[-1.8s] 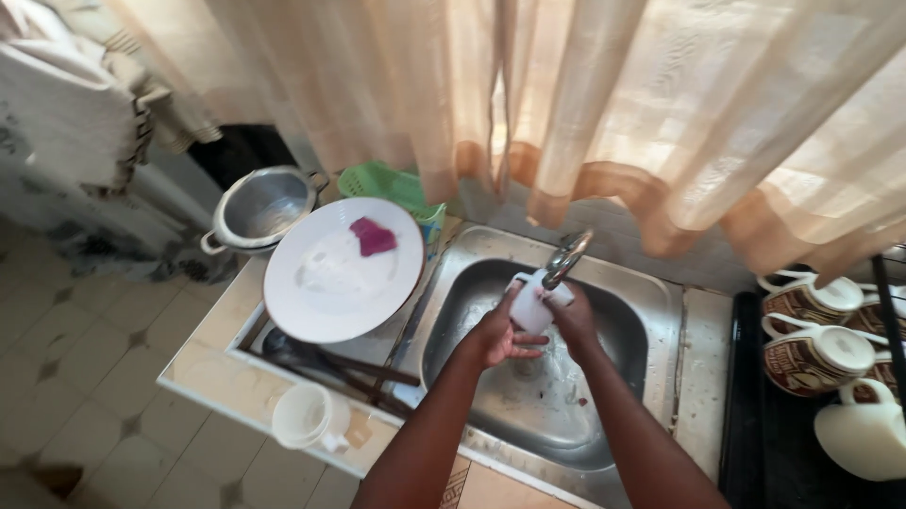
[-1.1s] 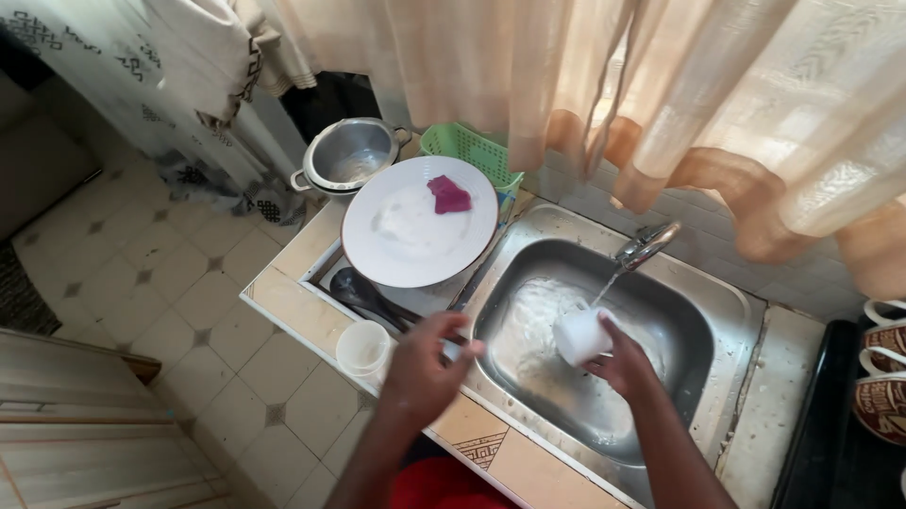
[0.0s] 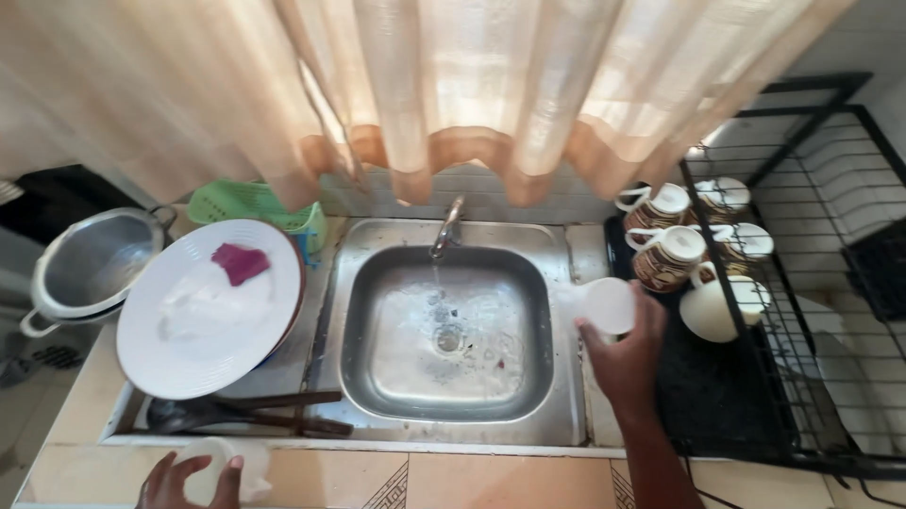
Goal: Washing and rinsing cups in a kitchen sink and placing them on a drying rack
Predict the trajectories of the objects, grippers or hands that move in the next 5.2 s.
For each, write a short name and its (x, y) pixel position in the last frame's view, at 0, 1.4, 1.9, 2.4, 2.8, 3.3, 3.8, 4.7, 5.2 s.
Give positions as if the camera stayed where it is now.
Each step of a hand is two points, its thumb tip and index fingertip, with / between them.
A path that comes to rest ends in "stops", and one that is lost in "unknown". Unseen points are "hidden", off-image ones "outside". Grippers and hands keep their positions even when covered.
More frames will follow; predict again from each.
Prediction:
white plastic mug: (607, 307) (680, 302) stops
translucent plastic tumbler: (204, 471) hidden hidden hidden (439, 326) (438, 295) (434, 291) (426, 283) (432, 283)
right hand: (582, 324)/(635, 283) (606, 352)/(617, 336) (592, 364)/(636, 341) (521, 383)/(519, 367) (474, 340)/(470, 319) (437, 286)/(443, 260) (419, 256)/(425, 256) (407, 291)/(428, 275) (437, 276)/(442, 254)

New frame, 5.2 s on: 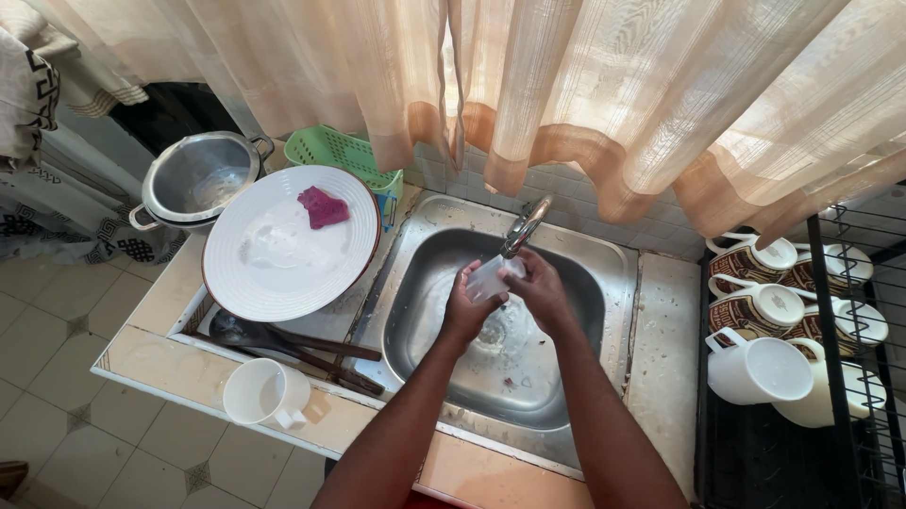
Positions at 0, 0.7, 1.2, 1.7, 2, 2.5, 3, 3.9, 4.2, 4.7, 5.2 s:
translucent plastic tumbler: (493, 279) (497, 283) (505, 297) (508, 292) (506, 286) (491, 271) (498, 296) (492, 303) (488, 305) (501, 299) (495, 292)
left hand: (508, 297)/(478, 264) (508, 300)/(481, 259) (516, 308)/(492, 276) (515, 310)/(496, 272) (505, 309)/(494, 262) (441, 284)/(422, 269) (445, 282)/(429, 271) (459, 283)/(455, 281) (463, 283)/(461, 287) (463, 283)/(464, 290) (490, 293)/(478, 284)
right hand: (499, 273)/(508, 252) (520, 265)/(506, 272) (524, 273)/(507, 290) (520, 276)/(519, 278) (514, 279)/(522, 262) (507, 267)/(499, 258) (511, 277)/(501, 288) (498, 285)/(501, 288) (493, 283)/(501, 285) (508, 277)/(511, 283) (494, 275)/(505, 282)

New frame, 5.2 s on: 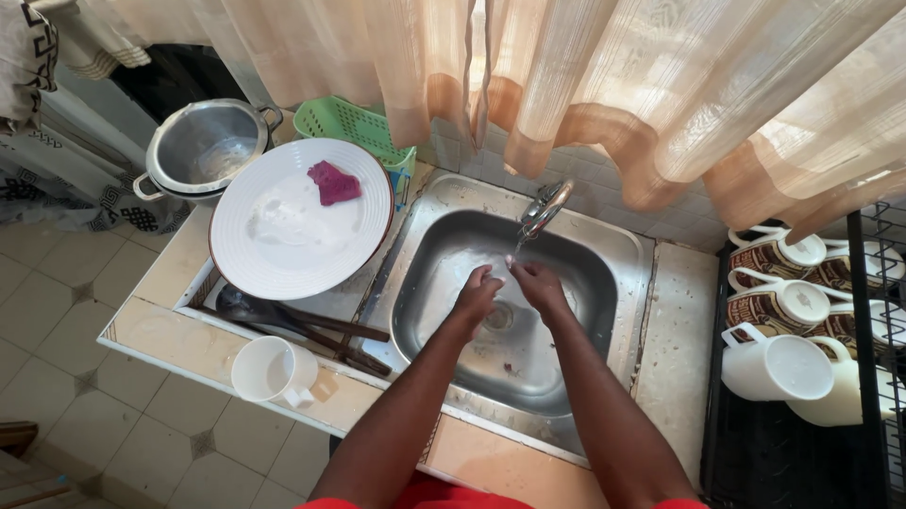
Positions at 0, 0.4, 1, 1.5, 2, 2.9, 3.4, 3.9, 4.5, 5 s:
translucent plastic tumbler: (505, 279) (495, 262) (503, 261) (523, 261) (515, 273) (526, 275) (527, 280) (517, 275) (540, 268) (586, 259)
white plastic mug: (273, 370) (273, 370) (273, 370) (273, 370) (273, 370) (273, 370) (273, 370) (287, 372) (485, 286) (514, 278)
left hand: (501, 280)/(488, 270) (472, 259)/(486, 270) (476, 264)/(494, 282) (480, 326)/(479, 311) (324, 357)/(301, 332) (344, 317)/(414, 284) (328, 364)/(310, 345) (321, 364)/(248, 338) (474, 264)/(458, 263) (496, 264)/(512, 270)
right hand: (506, 261)/(516, 268) (489, 260)/(501, 246) (508, 245)/(520, 244) (538, 256)/(523, 264) (530, 273)/(512, 280) (541, 275)/(520, 279) (544, 277)/(522, 283) (529, 275)/(507, 279) (563, 259)/(547, 266) (576, 265)/(602, 232)

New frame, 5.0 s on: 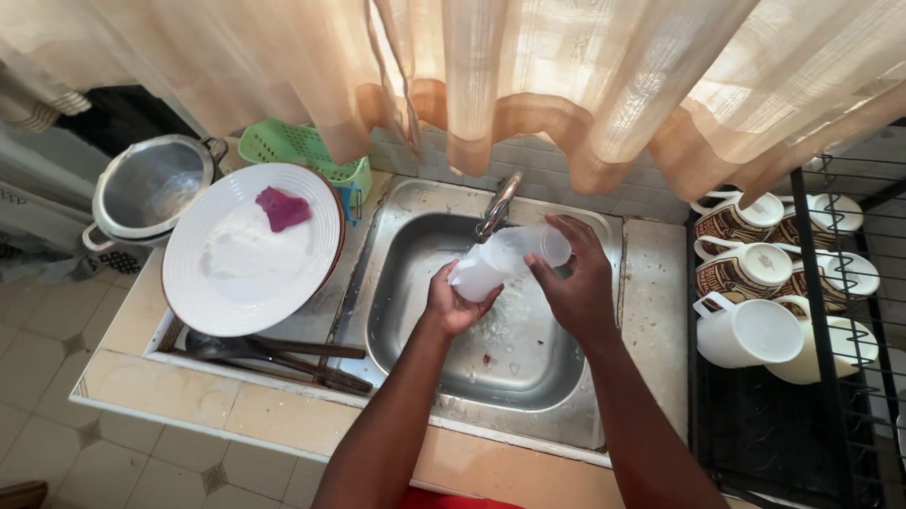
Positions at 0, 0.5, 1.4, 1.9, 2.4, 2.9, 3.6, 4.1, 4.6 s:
translucent plastic tumbler: (532, 249) (545, 295) (781, 412) (810, 404) stops
white plastic mug: (478, 273) (486, 274) (495, 279) (495, 283) (495, 285) (493, 279) (476, 263) (474, 265) (462, 264)
left hand: (461, 261)/(479, 265) (460, 271)/(477, 270) (467, 276)/(484, 273) (470, 279)/(487, 275) (468, 283)/(482, 280) (467, 279)/(485, 276) (456, 259)/(476, 257) (454, 253)/(472, 253) (444, 255)/(466, 255)
right hand: (524, 256)/(548, 219) (543, 305)/(556, 267) (772, 408)/(851, 410) (802, 402)/(875, 419) (769, 391)/(881, 449) (662, 391)/(753, 396) (464, 260)/(482, 233) (490, 251)/(477, 228) (465, 264)/(463, 227)

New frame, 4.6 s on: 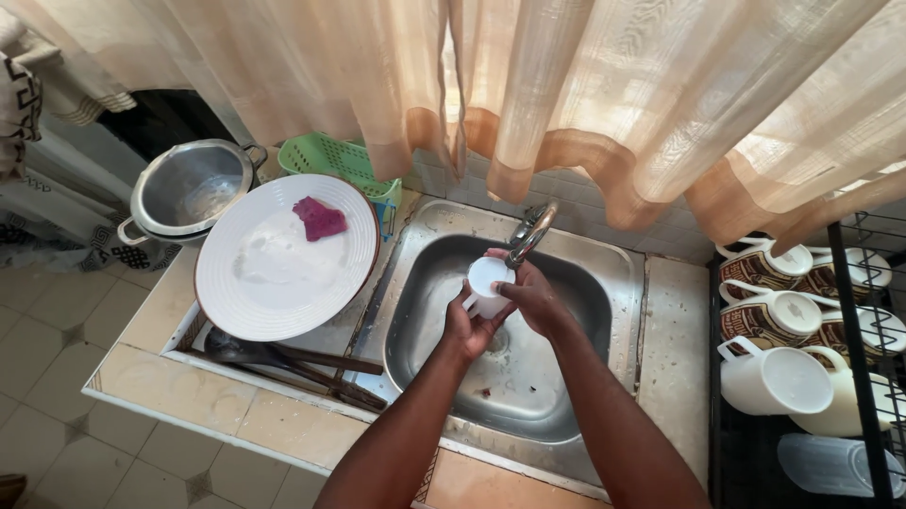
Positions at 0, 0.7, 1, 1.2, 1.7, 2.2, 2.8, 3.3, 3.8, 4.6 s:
white plastic mug: (488, 287) (486, 281) (478, 289) (483, 292) (504, 297) (487, 283) (486, 283) (490, 276) (490, 282) (486, 285)
left hand: (467, 276)/(489, 278) (463, 274)/(478, 273) (450, 273)/(463, 269) (448, 268)/(463, 264) (462, 264)/(491, 260) (463, 264)/(464, 268) (468, 265)/(482, 271) (464, 259)/(486, 281) (470, 269)/(489, 287) (460, 265)/(489, 277)
right hand: (491, 287)/(490, 250) (477, 268)/(485, 248) (493, 255)/(491, 256) (500, 258)/(495, 262) (497, 276)/(503, 280) (485, 259)/(509, 256) (509, 267)/(500, 256) (480, 274)/(521, 255) (508, 241)/(508, 248) (492, 281)/(506, 279)

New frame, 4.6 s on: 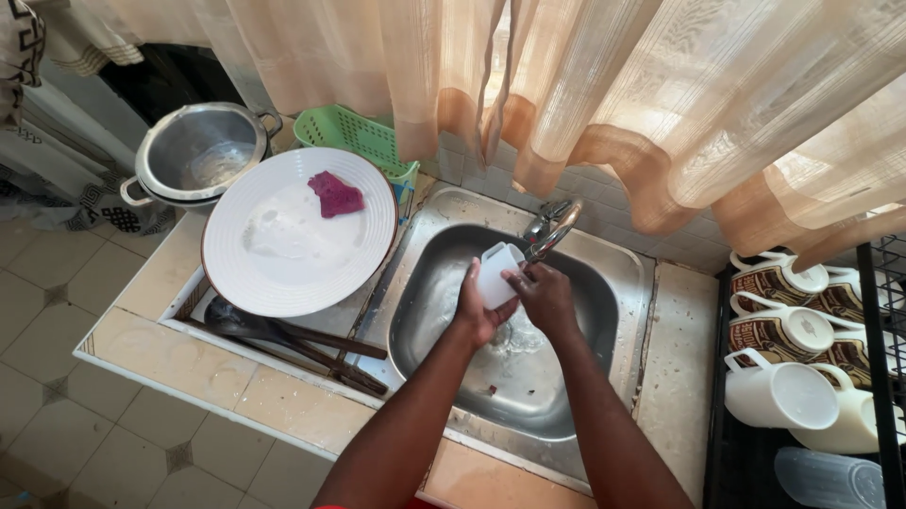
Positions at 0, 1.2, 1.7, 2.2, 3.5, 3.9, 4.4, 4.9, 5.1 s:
white plastic mug: (498, 276) (505, 289) (500, 284) (496, 294) (510, 292) (505, 298) (500, 256) (507, 269) (507, 266)
left hand: (474, 253)/(502, 268) (452, 260)/(466, 261) (456, 259)/(471, 261) (458, 259)/(476, 263) (520, 277)/(507, 274) (486, 272)/(491, 278) (448, 262)/(472, 270) (503, 256)/(499, 265) (504, 253)/(506, 266)
right hand: (506, 272)/(519, 271) (489, 310)/(518, 275) (481, 310)/(509, 276) (483, 310)/(508, 271) (499, 296)/(524, 267) (495, 324)/(514, 279) (494, 262)/(508, 270) (509, 253)/(516, 285) (508, 254)/(519, 283)

